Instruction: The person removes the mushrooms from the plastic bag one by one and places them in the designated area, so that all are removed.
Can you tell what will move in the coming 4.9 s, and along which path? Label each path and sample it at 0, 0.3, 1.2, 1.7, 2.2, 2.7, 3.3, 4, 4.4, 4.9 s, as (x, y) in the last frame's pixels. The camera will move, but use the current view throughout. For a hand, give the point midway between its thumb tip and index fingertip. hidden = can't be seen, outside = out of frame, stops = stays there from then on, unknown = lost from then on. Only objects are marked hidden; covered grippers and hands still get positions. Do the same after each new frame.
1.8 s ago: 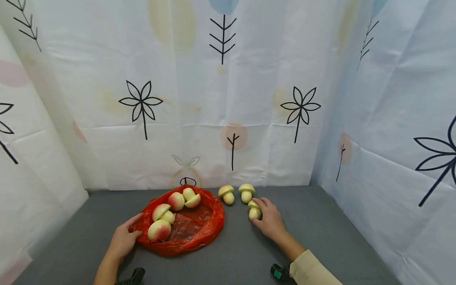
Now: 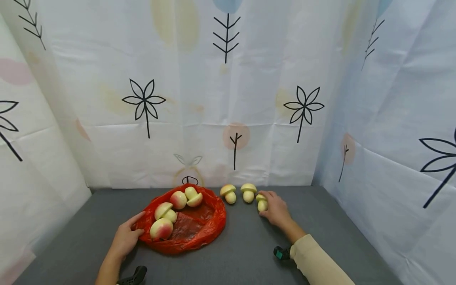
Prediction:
cream toy mushroom with pink cap: (262, 203) (265, 200) (264, 193) stops
right hand: (258, 204) (262, 201) (261, 193) (261, 193) (262, 189) (250, 185) (223, 189) (203, 195) (194, 196) (189, 198)

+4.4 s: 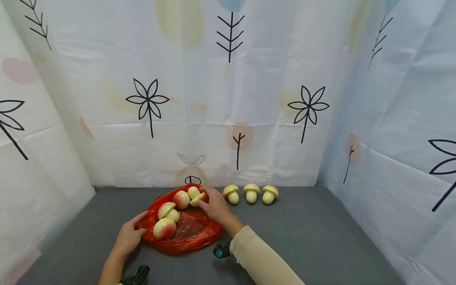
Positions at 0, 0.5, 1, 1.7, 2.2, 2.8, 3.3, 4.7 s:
cream toy mushroom with pink cap: (196, 196) (196, 196) (195, 197) (193, 207) (198, 209) (212, 206) (230, 207) (279, 216)
right hand: (197, 196) (192, 198) (191, 199) (191, 203) (194, 203) (209, 202) (231, 204) (281, 215)

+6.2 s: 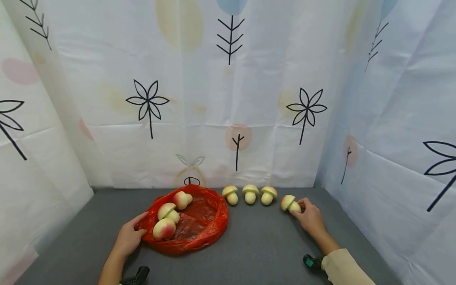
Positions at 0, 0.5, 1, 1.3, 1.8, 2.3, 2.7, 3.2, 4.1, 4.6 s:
cream toy mushroom with pink cap: (290, 204) (290, 198) (288, 195) stops
right hand: (295, 210) (294, 206) (292, 200) (291, 200) (292, 200) (294, 201) (294, 201) (300, 199) (279, 194) (254, 197)

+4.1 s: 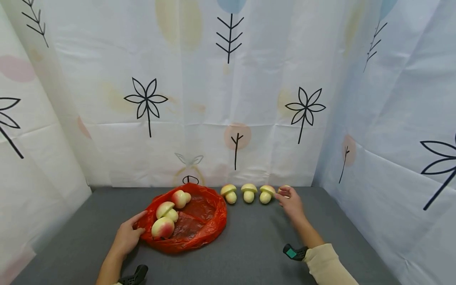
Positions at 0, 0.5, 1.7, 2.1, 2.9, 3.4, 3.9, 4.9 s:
right hand: (278, 193) (253, 196) (190, 219) (177, 224) (158, 229) (157, 228) (160, 229) (165, 226)

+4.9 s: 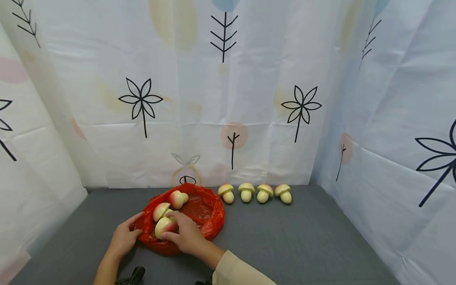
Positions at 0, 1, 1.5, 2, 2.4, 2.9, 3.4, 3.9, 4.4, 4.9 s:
cream toy mushroom with pink cap: (166, 228) (180, 223) (192, 219) (208, 213) (219, 210) (231, 210) (238, 213) stops
right hand: (161, 227) (178, 218) (189, 214) (207, 209) (220, 206) (233, 206) (238, 208) (241, 207) (236, 207) (234, 208)

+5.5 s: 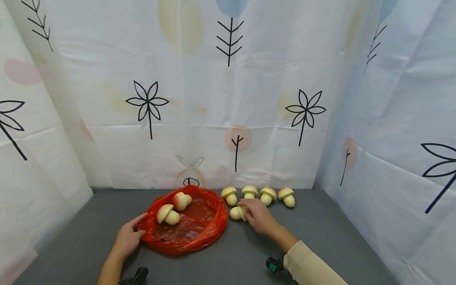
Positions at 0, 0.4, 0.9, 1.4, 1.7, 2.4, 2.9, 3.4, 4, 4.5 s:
right hand: (240, 210) (240, 209) (241, 210) (239, 208) (233, 204) (211, 197) (195, 205) (184, 212) (174, 214) (171, 211)

